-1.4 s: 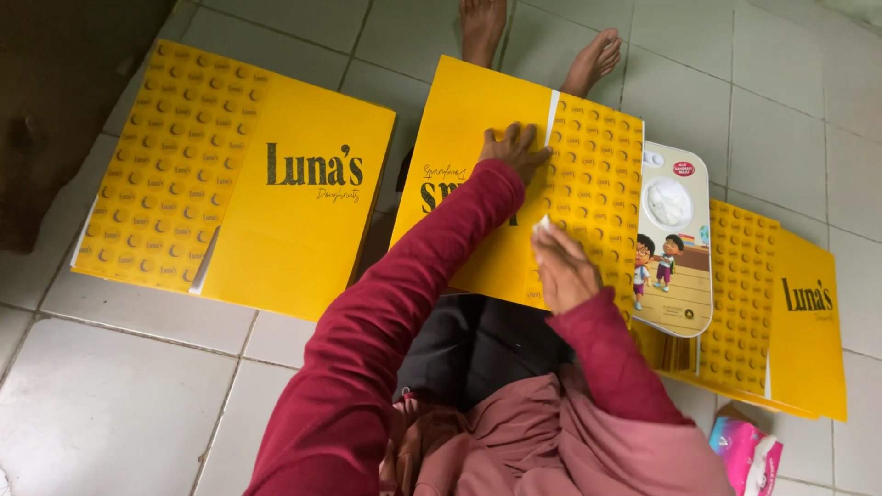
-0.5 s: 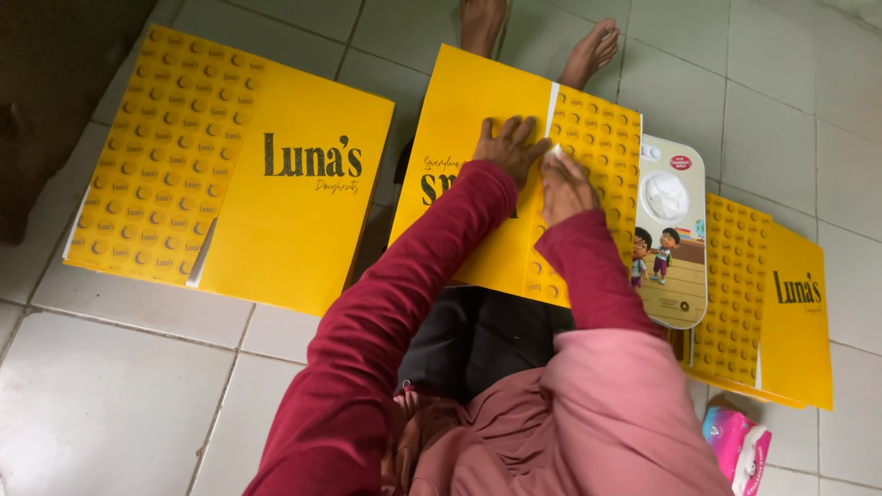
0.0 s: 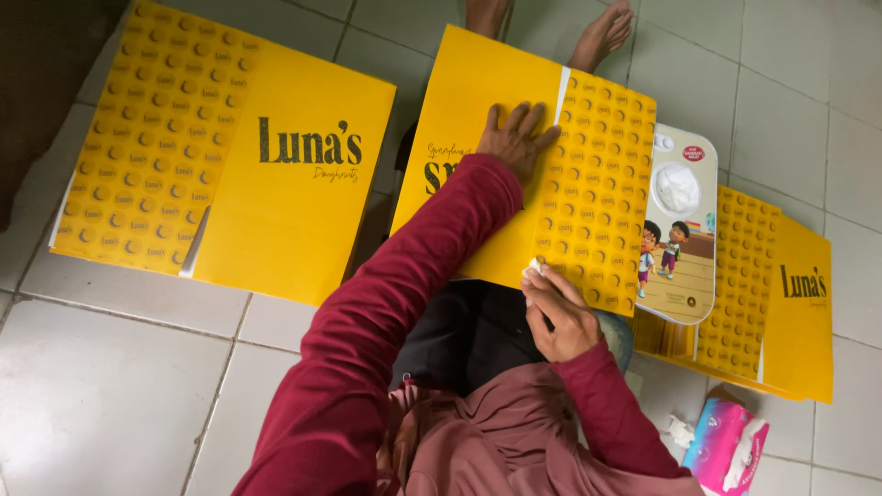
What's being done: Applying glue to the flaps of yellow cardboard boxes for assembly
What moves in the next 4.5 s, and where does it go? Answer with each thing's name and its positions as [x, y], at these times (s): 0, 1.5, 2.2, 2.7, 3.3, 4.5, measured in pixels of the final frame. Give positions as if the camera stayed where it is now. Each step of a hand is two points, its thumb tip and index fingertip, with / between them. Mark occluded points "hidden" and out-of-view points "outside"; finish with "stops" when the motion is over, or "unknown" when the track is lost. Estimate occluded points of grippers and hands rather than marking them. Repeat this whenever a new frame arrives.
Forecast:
small white tissue wad: [533, 269] [544, 266] [562, 153] [554, 257] stops
left hand: [530, 156]/[555, 131] [536, 146]/[547, 111] [535, 142]/[546, 112] [541, 145]/[546, 114] [541, 144]/[547, 113] [543, 270]/[539, 273]
right hand: [533, 296]/[523, 283] [556, 294]/[535, 279] [556, 201]/[551, 169] [549, 264]/[545, 270] [553, 266]/[549, 273] [561, 273]/[542, 274]

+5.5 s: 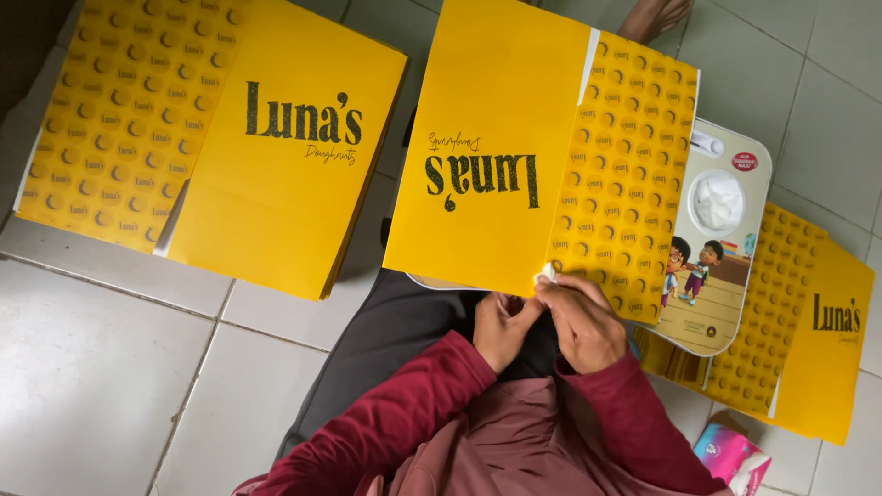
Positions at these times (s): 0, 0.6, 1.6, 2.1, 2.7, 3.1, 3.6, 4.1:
small white tissue wad: [546, 276] [559, 222] [577, 151] [553, 242] [579, 131] [555, 283] [572, 121] [557, 271]
right hand: [551, 292]/[538, 288] [561, 245]/[551, 240] [575, 177]/[567, 165] [558, 257]/[546, 250] [579, 155]/[569, 141] [559, 299]/[543, 289] [575, 135]/[567, 124] [559, 298]/[545, 281]

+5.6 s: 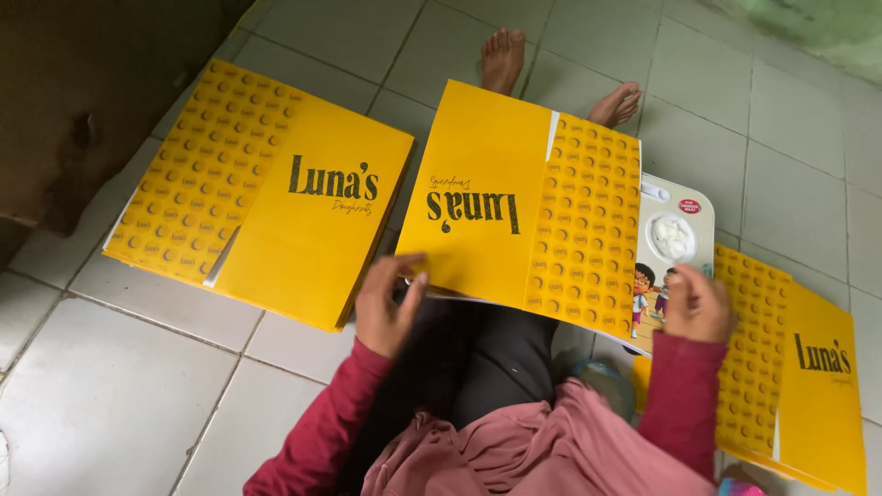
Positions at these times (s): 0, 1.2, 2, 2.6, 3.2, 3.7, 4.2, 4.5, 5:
yellow Luna's cardboard box: [521, 207] [281, 201] [254, 191] stops
yellow Luna's cardboard box: [783, 365] [783, 365] [783, 365] [797, 405] outside [522, 248] [538, 246] [568, 240] [576, 238]
left hand: [432, 280]/[426, 263] [162, 229]/[134, 215] [520, 337]/[541, 326] [692, 416]/[677, 389] [770, 371]/[785, 341] [592, 386]/[596, 386] [469, 348]/[493, 362] [492, 347]/[508, 341] [518, 350]/[529, 340]
right hand: [678, 281]/[678, 264] [346, 303]/[370, 270] [664, 493]/[688, 479] [684, 448]/[725, 421] unknown

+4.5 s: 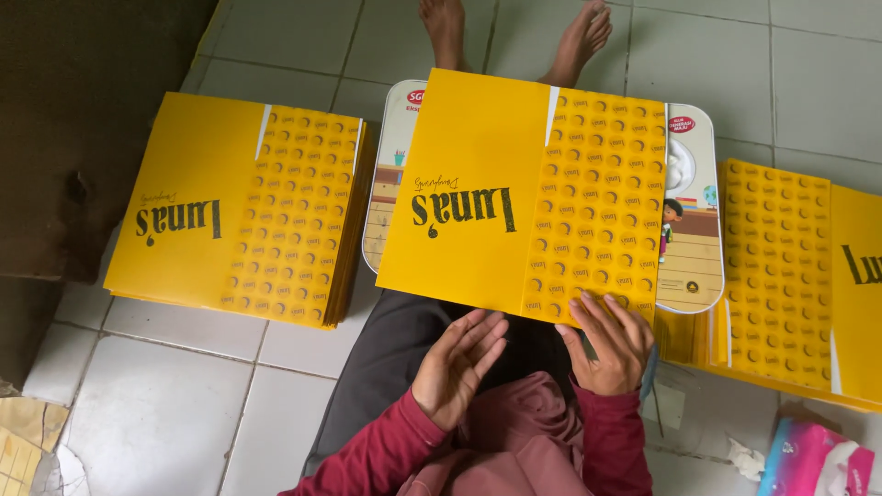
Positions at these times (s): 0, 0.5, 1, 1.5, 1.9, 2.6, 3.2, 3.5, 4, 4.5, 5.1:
thin glue applicator stick: [657, 411] [657, 411] [657, 411] [659, 405] [676, 391] [661, 366] [654, 354] [650, 348] [636, 351] [629, 362] [600, 325]
left hand: [463, 321]/[485, 312] [486, 321]/[503, 308] [483, 265]/[503, 271] [509, 280]/[517, 267] [510, 281]/[516, 266] [502, 276]/[516, 267] [501, 275]/[519, 267] [501, 274]/[518, 267] [501, 273]/[519, 266] [497, 279]/[513, 276] [526, 297]/[533, 296]
right hand: [561, 320]/[574, 305] [594, 310]/[595, 300] [624, 353]/[630, 341] [666, 428]/[670, 422] [686, 399]/[687, 400] [681, 378]/[682, 375] [636, 351]/[637, 345] [658, 352]/[658, 348] [644, 356]/[646, 352] [649, 371]/[653, 359] [647, 346]/[648, 345]

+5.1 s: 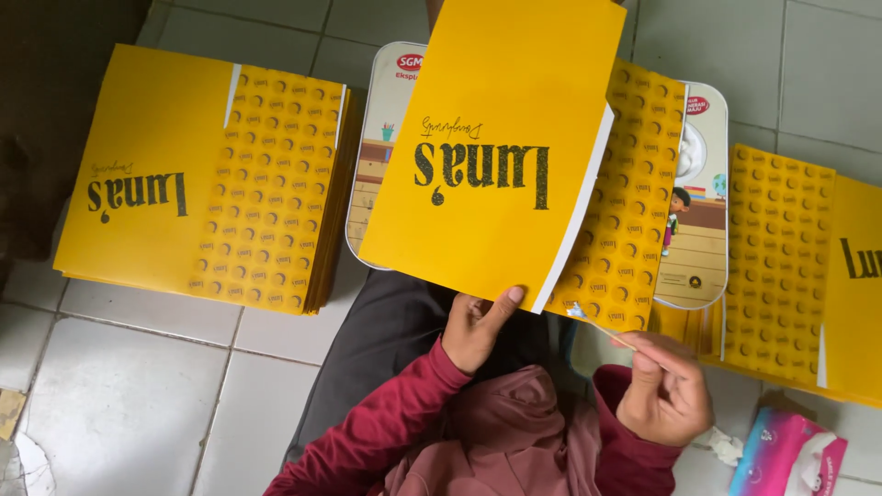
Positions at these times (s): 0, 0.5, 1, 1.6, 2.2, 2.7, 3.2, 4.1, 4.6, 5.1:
thin glue applicator stick: [597, 325] [577, 286] [552, 315] [568, 280] [569, 278] [543, 323] [580, 262] [589, 241] [591, 243] [578, 271]
left hand: [518, 291]/[526, 290] [516, 293]/[525, 285] [514, 292]/[514, 295] [514, 292]/[520, 294] [512, 290]/[504, 307] [513, 290]/[490, 318] [514, 289]/[522, 283] [514, 293]/[521, 285] [514, 297]/[521, 289] [507, 304]/[515, 296]
right hand: [644, 349]/[645, 347] [620, 304]/[619, 301] [590, 329]/[585, 326] [614, 299]/[602, 297] [611, 294]/[607, 293] [579, 335]/[574, 333] [623, 279]/[608, 279] [638, 260]/[620, 257] [637, 262]/[622, 260] [628, 285]/[609, 281]

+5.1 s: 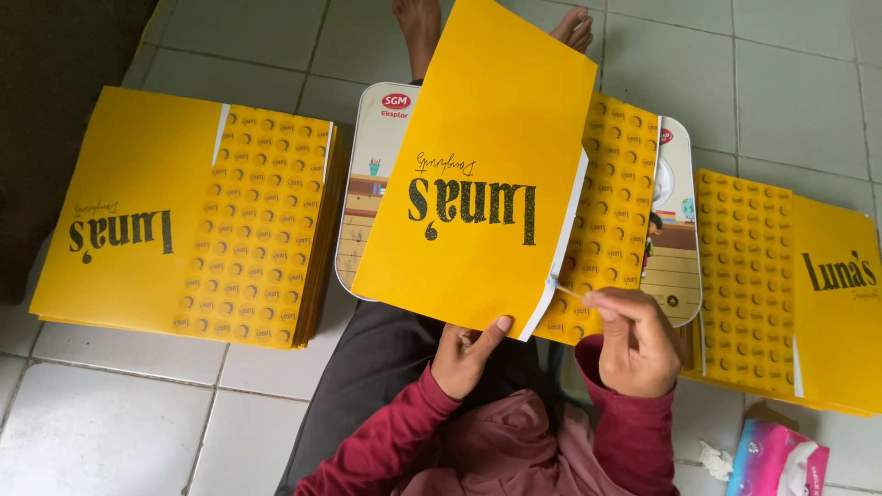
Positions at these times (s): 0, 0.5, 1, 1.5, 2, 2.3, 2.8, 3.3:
thin glue applicator stick: [568, 291] [587, 218] [579, 255] [582, 225] [595, 183] [587, 192] [595, 168] [585, 198]
right hand: [616, 302]/[598, 299] [627, 231]/[613, 228] [623, 266]/[608, 262] [621, 231]/[612, 229] [633, 187]/[622, 184] [623, 197]/[612, 194] [626, 172]/[616, 170] [616, 204]/[606, 199]

